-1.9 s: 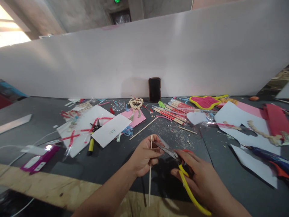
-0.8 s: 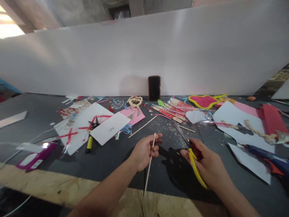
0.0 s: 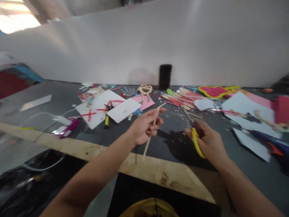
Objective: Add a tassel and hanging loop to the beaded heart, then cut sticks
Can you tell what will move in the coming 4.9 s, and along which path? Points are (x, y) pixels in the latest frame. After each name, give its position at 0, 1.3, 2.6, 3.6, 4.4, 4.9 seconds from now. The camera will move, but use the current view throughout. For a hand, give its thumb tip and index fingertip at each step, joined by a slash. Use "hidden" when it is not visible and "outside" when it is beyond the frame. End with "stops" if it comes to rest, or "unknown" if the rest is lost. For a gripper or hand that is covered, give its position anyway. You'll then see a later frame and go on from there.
thin wooden stick: (151, 131) (148, 118) (147, 125) stops
scissors with yellow and red handles: (194, 127) hidden (171, 126) (172, 127) stops
left hand: (157, 110)/(161, 109) (164, 118)/(166, 116) (160, 120)/(164, 124) (162, 123)/(164, 127) (162, 123)/(164, 126) (165, 125)/(162, 127)

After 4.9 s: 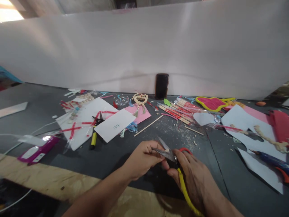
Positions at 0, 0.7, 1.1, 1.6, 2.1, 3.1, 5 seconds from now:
thin wooden stick: (149, 156) (149, 156) (149, 156) (151, 156) (152, 156) (147, 162) (144, 149)
scissors with yellow and red handles: (177, 162) (176, 161) (178, 162) (179, 165) (194, 164) (213, 150) (213, 150)
left hand: (169, 155)/(165, 157) (166, 156)/(165, 157) (167, 152)/(167, 158) (167, 152)/(166, 159) (170, 151)/(168, 154) (170, 159)/(171, 160) (160, 153)/(160, 152)
right hand: (168, 167)/(170, 153) (165, 172)/(170, 151) (172, 165)/(174, 165) (172, 169)/(171, 168) (189, 181)/(184, 153) (173, 156)/(177, 165) (153, 87)/(169, 85)

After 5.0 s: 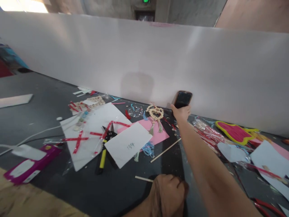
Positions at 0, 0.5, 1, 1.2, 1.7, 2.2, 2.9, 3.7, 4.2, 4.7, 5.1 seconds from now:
right hand: (172, 104)/(189, 105) (176, 103)/(187, 102) (179, 106)/(193, 102) (187, 113)/(188, 104) (187, 109)/(186, 102) (184, 119)/(182, 111) (181, 123)/(178, 116) (180, 117)/(177, 111) (179, 118)/(176, 113) (178, 118)/(176, 112) (190, 126)/(192, 125)

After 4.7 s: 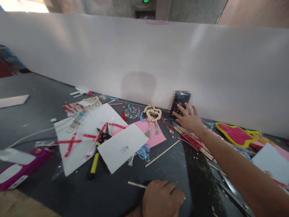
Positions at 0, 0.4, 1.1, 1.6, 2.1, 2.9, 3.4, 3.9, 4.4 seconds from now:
left hand: (181, 199)/(179, 199) (179, 201)/(180, 202) (183, 204)/(183, 201) (179, 203)/(181, 203) (179, 198)/(177, 200) (176, 199)/(178, 202) (176, 198)/(177, 201) (177, 197)/(179, 201) (181, 203)/(185, 202)
right hand: (176, 119)/(174, 113) (188, 128)/(190, 127) (196, 146)/(196, 141) (189, 124)/(179, 120) (189, 118)/(179, 114) (189, 122)/(178, 117) (197, 111)/(190, 100) (197, 109)/(190, 99) (210, 167)/(198, 150)

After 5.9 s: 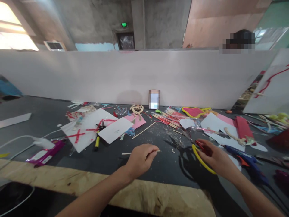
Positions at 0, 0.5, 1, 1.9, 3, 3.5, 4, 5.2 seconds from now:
thin wooden stick: (141, 153) (144, 139) stops
scissors with yellow and red handles: (195, 143) (188, 128) (177, 141) (173, 144) stops
left hand: (156, 152)/(159, 152) (158, 138)/(160, 138) (157, 140)/(159, 140) (157, 142)/(160, 141) (157, 143)/(159, 142) unknown
right hand: (197, 150)/(196, 141) (181, 132)/(182, 124) (174, 142)/(174, 133) (175, 148)/(172, 140) (161, 109)/(155, 105) (161, 109)/(159, 108) (157, 110)/(161, 112) (158, 101)/(156, 96)

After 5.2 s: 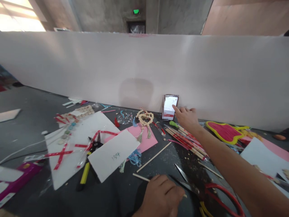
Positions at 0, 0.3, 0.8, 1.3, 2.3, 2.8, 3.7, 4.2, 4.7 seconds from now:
thin wooden stick: (159, 184) (159, 185) (159, 184) (159, 185) (159, 185) (159, 186) (159, 193) (159, 192) (159, 199)
left hand: (179, 191)/(182, 194) (180, 191)/(182, 194) (179, 190)/(181, 193) (179, 192)/(181, 194) (179, 193)/(181, 196) (180, 198)/(184, 197) (184, 207)/(187, 203) (184, 205)/(186, 201) (186, 210)/(189, 204)
right hand: (177, 113)/(174, 105) (176, 113)/(173, 105) (175, 112)/(172, 104) (176, 117)/(175, 113) (175, 120)/(174, 111) (198, 158)/(207, 166) (209, 206)/(204, 193) (209, 213)/(202, 194) outside/(207, 189)

